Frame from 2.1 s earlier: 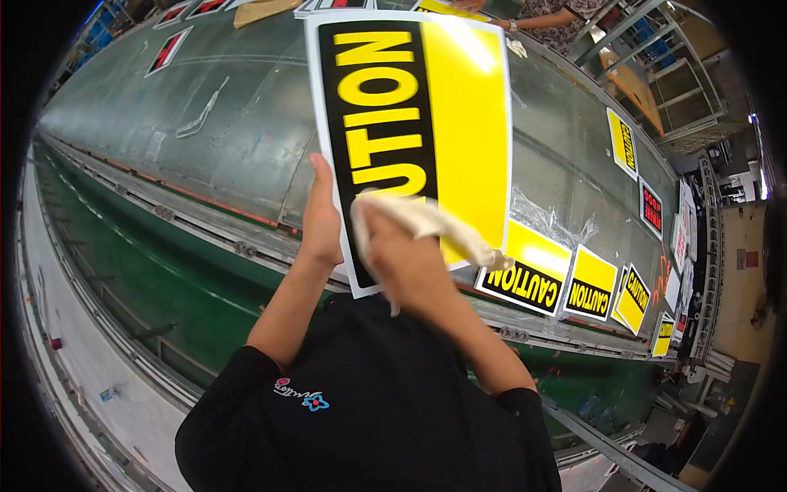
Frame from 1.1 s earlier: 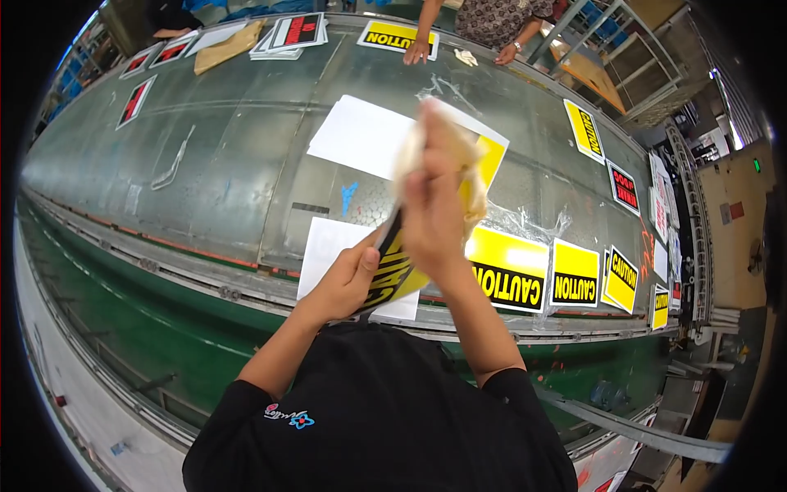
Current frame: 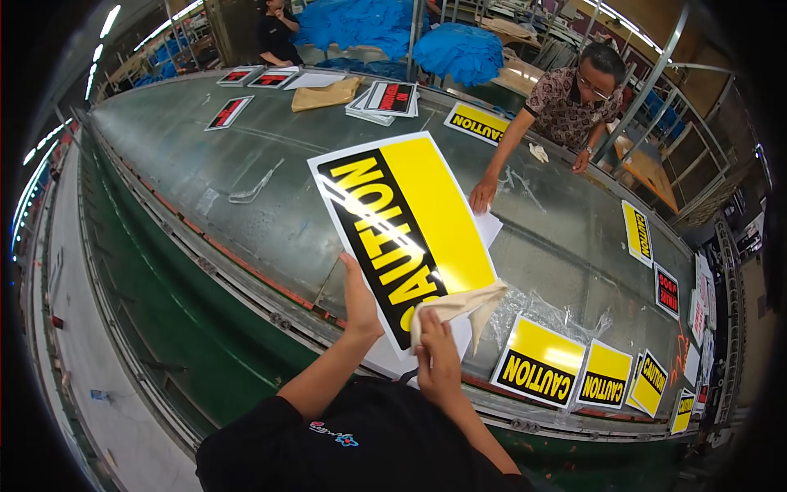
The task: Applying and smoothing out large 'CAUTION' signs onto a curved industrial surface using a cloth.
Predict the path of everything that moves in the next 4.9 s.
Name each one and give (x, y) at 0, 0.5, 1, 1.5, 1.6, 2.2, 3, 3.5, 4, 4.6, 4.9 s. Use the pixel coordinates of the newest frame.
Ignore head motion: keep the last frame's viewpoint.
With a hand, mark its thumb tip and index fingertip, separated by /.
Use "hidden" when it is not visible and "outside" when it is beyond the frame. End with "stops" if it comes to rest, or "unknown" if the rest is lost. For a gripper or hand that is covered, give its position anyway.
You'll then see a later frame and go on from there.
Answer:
yellow and black CAUTION sign: (406, 236) (407, 271) (314, 185) (345, 141) (354, 137) (360, 94) (428, 216) (407, 172) (398, 182) (390, 193) (387, 203)
cream wiping cloth: (457, 307) (438, 329) (595, 268) (528, 188) stops
left hand: (346, 256)/(387, 244) (348, 282)/(384, 276) (262, 218)/(289, 202) (329, 200)/(329, 173) (352, 213)/(343, 184) (361, 173)/(363, 161) (353, 132)/(378, 151) (335, 159)/(337, 157) (332, 178)/(328, 173) (324, 199)/(323, 191) (320, 212)/(318, 207)
right hand: (420, 347)/(422, 339) (448, 321)/(449, 309) (628, 274)/(629, 267) (456, 217)/(442, 208) (461, 206)/(447, 196) (442, 199)/(440, 190) (538, 202)/(530, 199) (492, 163)/(487, 161) (471, 169)/(468, 168) (451, 195)/(460, 182) (450, 224)/(454, 223)

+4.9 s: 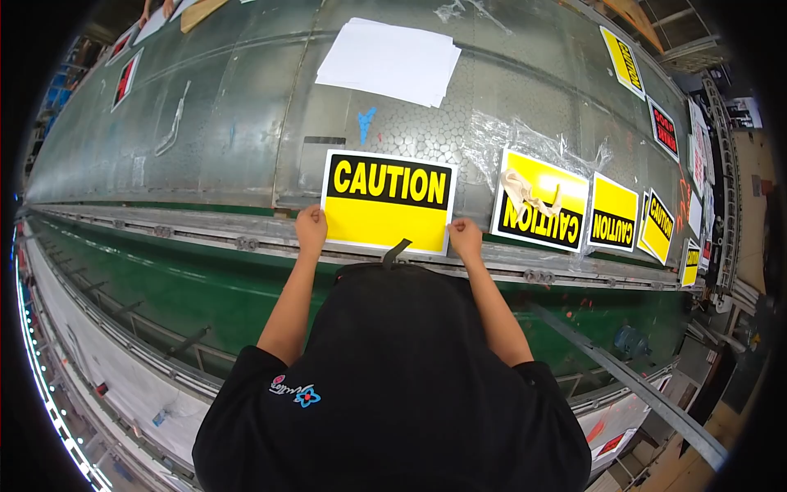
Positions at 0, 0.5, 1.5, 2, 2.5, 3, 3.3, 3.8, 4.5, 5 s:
yellow and black CAUTION sign: (387, 203) (379, 217) (324, 213) stops
cream wiping cloth: (524, 193) (524, 193) (470, 190) (575, 147) (571, 135) (580, 161) (566, 148) (560, 148) (556, 149) (554, 151)
yellow and black CAUTION sign: hidden hidden hidden hidden hidden (508, 164) (508, 164) (472, 148) stops
left hand: (320, 212)/(318, 207) (315, 234)/(312, 230) (387, 203)/(393, 193) (444, 188)/(445, 187) (428, 174)/(418, 163) (383, 174)/(379, 178) (371, 114)/(371, 118) (396, 169)/(385, 169) (414, 179)/(404, 179) (417, 184)/(406, 181)
right hand: (451, 225)/(455, 224) (447, 232)/(450, 233) (422, 200)/(416, 201) (453, 202)/(440, 192) (527, 156)/(516, 157) (546, 162)/(545, 155) (522, 152)/(518, 150) (532, 156)/(535, 150) stops

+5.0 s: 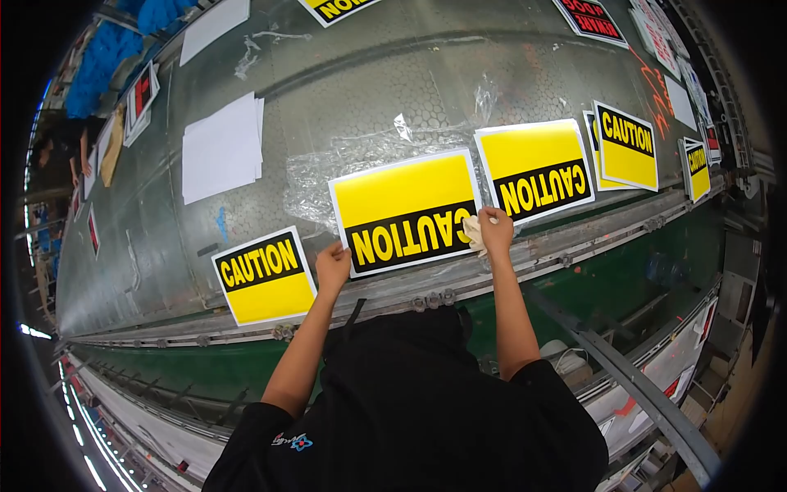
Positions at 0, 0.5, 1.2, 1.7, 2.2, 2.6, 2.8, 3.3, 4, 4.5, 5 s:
cream wiping cloth: (473, 234) (474, 233) (480, 230) (481, 224) (359, 244) (383, 230) (407, 200) (388, 204) hidden hidden hidden
left hand: (348, 251)/(341, 245) (343, 251)/(338, 247) (345, 249)/(346, 253) (349, 251)/(346, 250) (354, 251)/(344, 242) (355, 250)/(346, 244) (356, 251)/(347, 245) (356, 251)/(348, 245) (355, 283)/(361, 286) (356, 280)/(363, 278) (362, 282)/(365, 278)
right hand: (482, 212)/(486, 210) (481, 212)/(484, 213) (486, 207)/(490, 209) (487, 209)/(491, 209) (382, 255)/(366, 241) (402, 244)/(394, 232) (412, 216)/(407, 206) (401, 230)/(387, 216) (379, 284)/(372, 272) (369, 281)/(364, 277) (368, 281)/(365, 279)

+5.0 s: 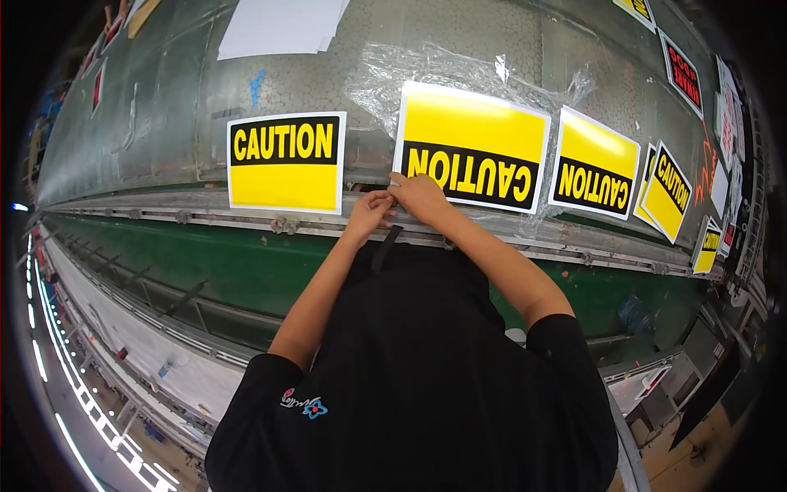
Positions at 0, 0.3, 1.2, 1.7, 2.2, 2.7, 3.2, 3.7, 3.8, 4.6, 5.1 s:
cream wiping cloth: hidden hidden hidden (514, 222) (546, 213) (560, 183) (487, 199) (483, 199) stops
yellow and black CAUTION sign: (471, 146) (471, 147) (482, 143) (455, 61) (413, 121) (425, 85) (108, 82) (56, 144) (44, 168) hidden hidden
left hand: (390, 199)/(392, 196) (391, 200)/(392, 196) (424, 148)/(428, 149) (412, 222)/(413, 194) (314, 212)/(337, 164) (378, 169)/(371, 137) (186, 90)/(180, 86) (112, 123)/(102, 127) (98, 137)/(78, 146) (81, 159)/(51, 174) (78, 162)/(62, 168)
right hand: (399, 200)/(397, 196) (397, 203)/(394, 196) (410, 220)/(411, 209) (531, 179)/(526, 169) (533, 174)/(521, 160) (561, 141)/(559, 124) (500, 165)/(495, 159) (495, 167)/(487, 162) stops

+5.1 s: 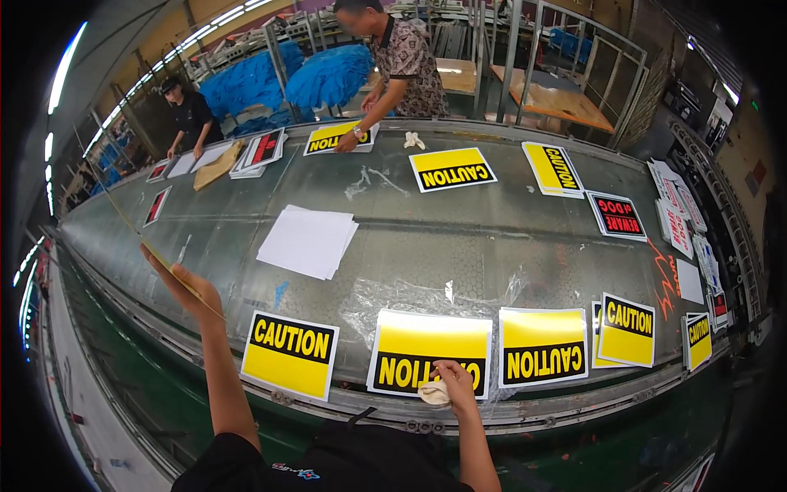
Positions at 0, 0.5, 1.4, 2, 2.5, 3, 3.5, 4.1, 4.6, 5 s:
cream wiping cloth: (433, 391) (433, 391) (433, 392) (431, 392) (320, 364) (192, 316) (199, 322) (208, 332) (268, 366) (317, 387)
yellow and black CAUTION sign: (155, 256) (151, 257) (149, 259) (136, 264) (103, 339) (109, 371) (121, 370) (133, 345) (127, 336) (150, 298)
left hand: (176, 267)/(160, 258) (174, 268)/(153, 260) (173, 265)/(166, 265) (168, 267)/(162, 267) (159, 284)/(145, 283) (151, 307)/(140, 297) (127, 321)/(119, 316) (172, 251)/(164, 249) (164, 295)/(155, 298) (191, 292)/(177, 291)
right hand: (440, 367)/(435, 366) (440, 367)/(435, 366) (440, 368)/(435, 366) (436, 368)/(430, 368) (301, 328)/(285, 306) (156, 276)/(132, 263) (160, 292)/(129, 274) (165, 298)/(136, 286) (231, 394)/(198, 363) (289, 364)/(279, 337)

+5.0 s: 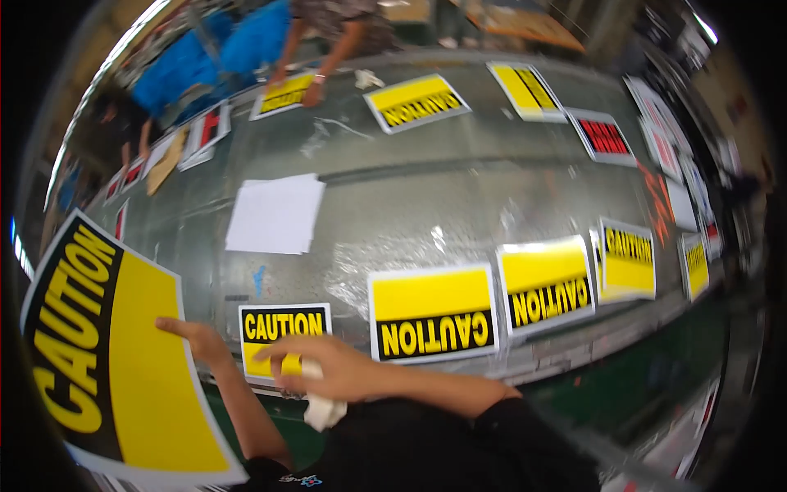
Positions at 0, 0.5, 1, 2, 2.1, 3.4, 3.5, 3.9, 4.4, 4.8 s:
cream wiping cloth: (322, 406) (422, 321) (570, 309) (566, 319) (564, 318) (472, 366) (469, 366) (453, 375) (386, 383) (404, 376)
yellow and black CAUTION sign: (123, 357) (350, 238) (533, 275) (542, 285) stops
left hand: (159, 329)/(147, 330) (377, 308)/(365, 297) (381, 370)/(386, 358) (381, 369)/(385, 357) (381, 369)/(386, 357) (367, 366)/(364, 365) (367, 365)/(367, 365) (367, 360)/(367, 362) (372, 359)/(378, 361) (387, 358)/(393, 360)
right hand: (284, 391)/(263, 360) (446, 283)/(430, 278) (584, 293)/(576, 291) (583, 307)/(575, 310) (583, 307)/(576, 311) (482, 349)/(494, 338) (479, 350)/(490, 339) (461, 352)/(467, 349) (384, 362)/(379, 367) (401, 358)/(399, 362)

